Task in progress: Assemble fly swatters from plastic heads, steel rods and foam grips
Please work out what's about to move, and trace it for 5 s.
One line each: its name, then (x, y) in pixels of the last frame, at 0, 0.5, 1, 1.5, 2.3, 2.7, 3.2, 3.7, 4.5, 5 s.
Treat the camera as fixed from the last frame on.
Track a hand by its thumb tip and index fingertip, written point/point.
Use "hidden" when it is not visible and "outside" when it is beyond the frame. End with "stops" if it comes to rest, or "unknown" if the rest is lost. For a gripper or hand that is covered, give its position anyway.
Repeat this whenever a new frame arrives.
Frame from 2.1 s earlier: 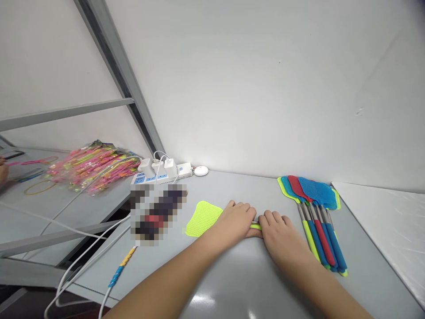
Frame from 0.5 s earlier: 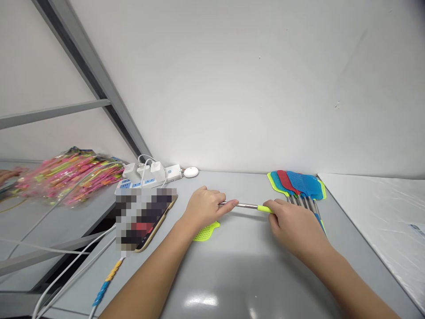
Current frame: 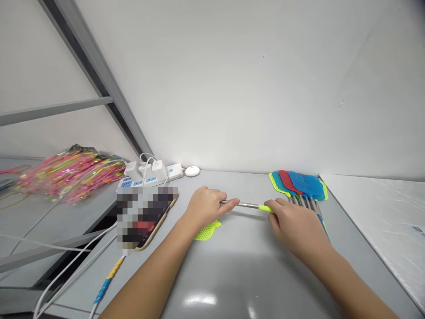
telescopic steel rod with green grip: (258, 206) (250, 213) (241, 211) (247, 217) (251, 215) (249, 217) (246, 212) (251, 207) (247, 224) (246, 220)
left hand: (237, 200)/(217, 209) (249, 207)/(234, 217) (222, 184)/(236, 185) (247, 194)/(251, 207) (253, 196)/(254, 211) (251, 199)/(254, 213) (247, 199)/(252, 208) (212, 180)/(221, 191) (225, 190)/(219, 200) (225, 188)/(217, 200)
right hand: (277, 213)/(270, 213) (254, 216)/(256, 218) (242, 214)/(238, 225) (241, 221)/(234, 226) (238, 223)/(230, 212) (239, 220)/(230, 211) (240, 217)/(234, 221) (249, 211)/(246, 211) (251, 227)/(256, 234) (250, 222)/(250, 225)

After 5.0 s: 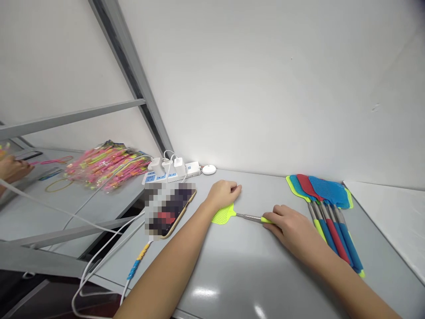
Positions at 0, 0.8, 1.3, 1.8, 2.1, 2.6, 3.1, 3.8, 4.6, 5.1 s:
neon green swatter head: (222, 214) (220, 203) (231, 190) (246, 190) (245, 191) (249, 185) (258, 179) (260, 173) (252, 167) (256, 167)
telescopic steel rod with green grip: (263, 220) (266, 213) (276, 205) (286, 212) (283, 221) (287, 221) (294, 216) (292, 238) (293, 226) (292, 244)
left hand: (241, 187)/(234, 198) (221, 170)/(220, 181) (234, 176)/(232, 180) (247, 181)/(240, 180) (247, 184)/(239, 182) (225, 169)/(240, 175) (259, 183)/(263, 183) (264, 187)/(270, 190) (266, 186)/(274, 193) (268, 188)/(275, 197)
right hand: (267, 222)/(266, 225) (269, 216)/(265, 215) (281, 211)/(276, 208) (286, 213)/(288, 226) (280, 217)/(281, 232) (273, 212)/(275, 224) (282, 206)/(279, 210) (276, 210)/(275, 222) (272, 206)/(277, 223) (272, 209)/(272, 226)

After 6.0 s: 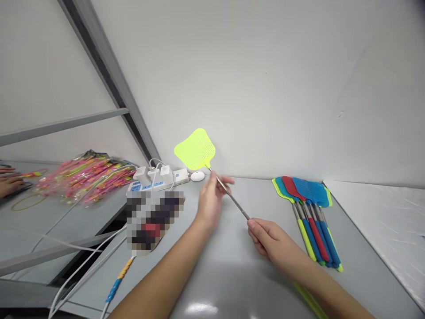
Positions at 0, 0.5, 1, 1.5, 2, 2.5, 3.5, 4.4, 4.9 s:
neon green swatter head: (195, 150) (169, 151) (125, 170) (78, 192) hidden hidden (138, 154) (144, 191) (174, 186)
telescopic steel rod with green grip: (259, 230) (267, 219) (266, 209) (225, 207) (214, 191) (212, 188) (250, 185) (279, 215) (298, 205)
left hand: (215, 174)/(230, 183) (230, 187)/(250, 199) (223, 193)/(242, 200) (242, 196)/(239, 219) (206, 178)/(216, 200) (262, 191)/(258, 218) (265, 181)/(267, 202) (237, 195)/(253, 217) (182, 186)/(201, 187)
right hand: (248, 220)/(261, 243) (259, 219)/(268, 228) (289, 219)/(298, 224) (286, 212)/(293, 219) (300, 206)/(307, 215) (300, 204)/(306, 213) (315, 198)/(319, 208) (288, 225)/(290, 221) unknown

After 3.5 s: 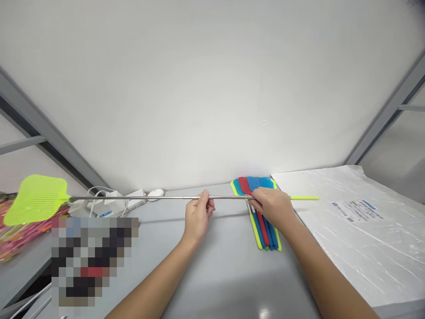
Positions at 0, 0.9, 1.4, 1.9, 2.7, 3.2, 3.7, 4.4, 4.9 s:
neon green swatter head: (38, 198) (58, 237) (116, 218) (137, 217) (164, 225) (121, 216) (111, 220) (169, 213) (247, 179)
telescopic steel rod with green grip: (198, 198) (222, 221) (233, 208) (240, 210) (254, 231) (239, 206) (228, 204) (220, 235) (275, 205)
left hand: (208, 192)/(212, 211) (182, 212)/(201, 229) (123, 216)/(148, 212) (149, 212)/(166, 215) (185, 219)/(202, 230) (140, 210)/(153, 214) (139, 211)/(151, 212) (188, 217)/(203, 229) (217, 228)/(220, 244)
right hand: (255, 196)/(260, 204) (231, 228)/(237, 222) unknown

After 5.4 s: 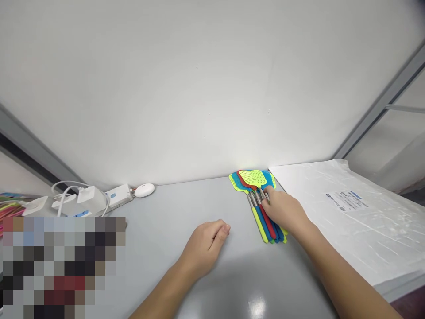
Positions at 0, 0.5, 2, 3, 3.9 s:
neon green swatter head: (253, 177) (255, 177) (151, 234) (157, 209) (157, 209)
telescopic steel rod with green grip: (270, 208) (272, 210) (205, 220) (200, 196) (200, 196)
bunch of colorful fly swatters: (259, 202) (259, 202) (201, 222) (184, 203) (184, 203)
left hand: (226, 225)/(226, 243) (227, 226)/(226, 244) (212, 232)/(202, 213) (229, 236)/(232, 223) (221, 233)/(225, 211)
right hand: (267, 198)/(265, 196) (264, 194)/(267, 195) (207, 229)/(204, 214) (228, 236)/(215, 222) (230, 264)/(215, 224)

